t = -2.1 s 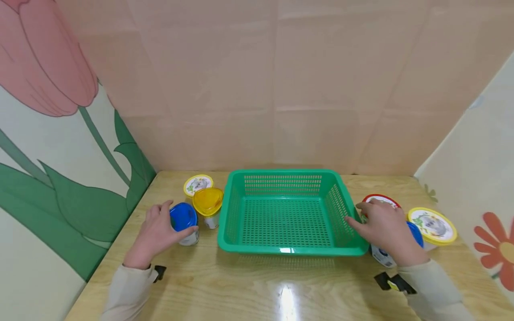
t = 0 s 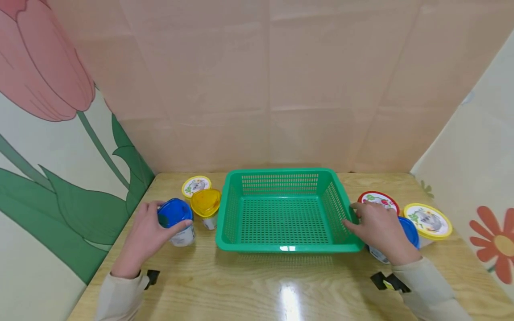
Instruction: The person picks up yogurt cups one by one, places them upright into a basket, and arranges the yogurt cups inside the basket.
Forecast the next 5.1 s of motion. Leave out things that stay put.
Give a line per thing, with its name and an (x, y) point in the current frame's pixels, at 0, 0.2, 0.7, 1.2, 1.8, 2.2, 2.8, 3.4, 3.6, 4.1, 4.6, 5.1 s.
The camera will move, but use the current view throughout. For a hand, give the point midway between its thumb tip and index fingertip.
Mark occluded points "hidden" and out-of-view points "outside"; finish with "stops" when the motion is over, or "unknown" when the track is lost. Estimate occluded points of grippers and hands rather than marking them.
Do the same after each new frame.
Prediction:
yogurt cup with blue lid: (178, 221) (178, 220) (176, 211) (182, 200) (195, 193) (206, 188) (223, 184) (237, 184) (240, 184) (244, 183) (250, 185) (254, 187)
left hand: (184, 212) (184, 209) (181, 201) (187, 191) (199, 184) (210, 179) (229, 174) (245, 174) (247, 174) (252, 175) (260, 177) (266, 178)

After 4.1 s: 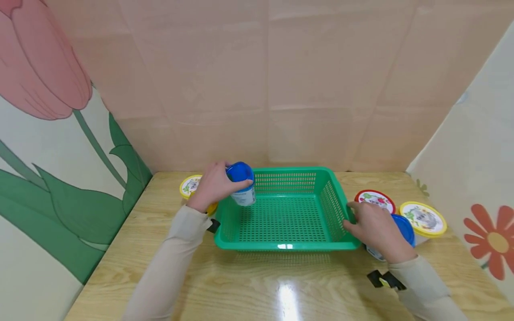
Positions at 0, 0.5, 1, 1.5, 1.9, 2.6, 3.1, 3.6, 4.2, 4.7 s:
yogurt cup with blue lid: (242, 183) (249, 184) (253, 187) (250, 190) stops
left hand: (250, 174) (258, 176) (264, 177) (262, 182) (260, 181) (259, 183) (256, 182) (254, 185) stops

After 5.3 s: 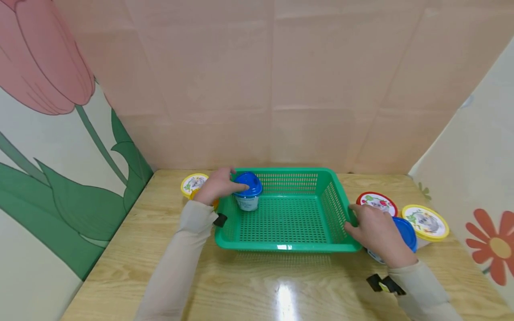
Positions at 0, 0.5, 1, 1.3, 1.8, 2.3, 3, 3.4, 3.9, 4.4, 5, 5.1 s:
left hand: (251, 180) (236, 183) (222, 190) (214, 193) (212, 197) (211, 200) (211, 201) (210, 200) (210, 201) (208, 199) (206, 196) (206, 195)

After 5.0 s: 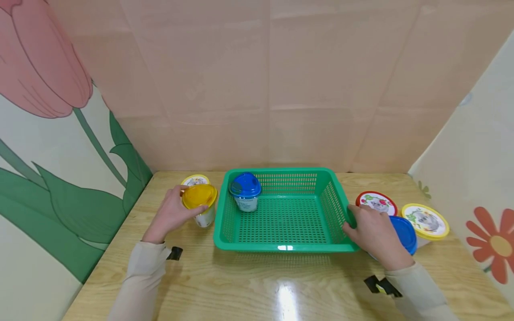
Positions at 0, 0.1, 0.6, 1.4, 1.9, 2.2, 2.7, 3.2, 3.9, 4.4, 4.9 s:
yogurt cup with solid yellow lid: (202, 204) (202, 203) (202, 198) (202, 194) (202, 192) (202, 190) (203, 186) (212, 190) (221, 192) (226, 193) (229, 197)
left hand: (206, 197) (205, 196) (206, 191) (206, 186) (206, 184) (206, 181) (205, 177) (215, 179) (222, 181) (228, 183) (231, 188)

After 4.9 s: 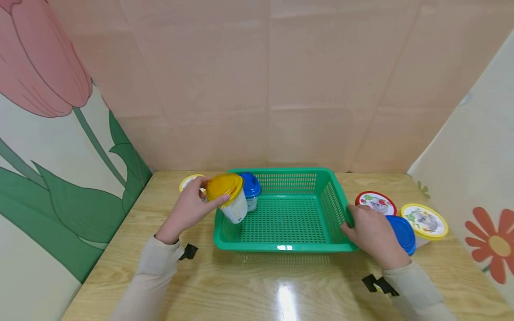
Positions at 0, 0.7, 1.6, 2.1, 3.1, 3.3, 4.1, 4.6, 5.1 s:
yogurt cup with solid yellow lid: (229, 197) (234, 205) (244, 211) (245, 214) stops
left hand: (230, 188) (237, 198) (250, 202) (251, 206) (250, 209) stops

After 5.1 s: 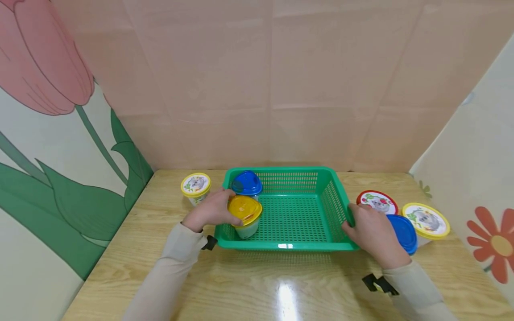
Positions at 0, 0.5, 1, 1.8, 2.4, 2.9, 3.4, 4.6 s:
left hand: (249, 210) (249, 210) (249, 210) (234, 191) (208, 182) (206, 179) (205, 183) (205, 185)

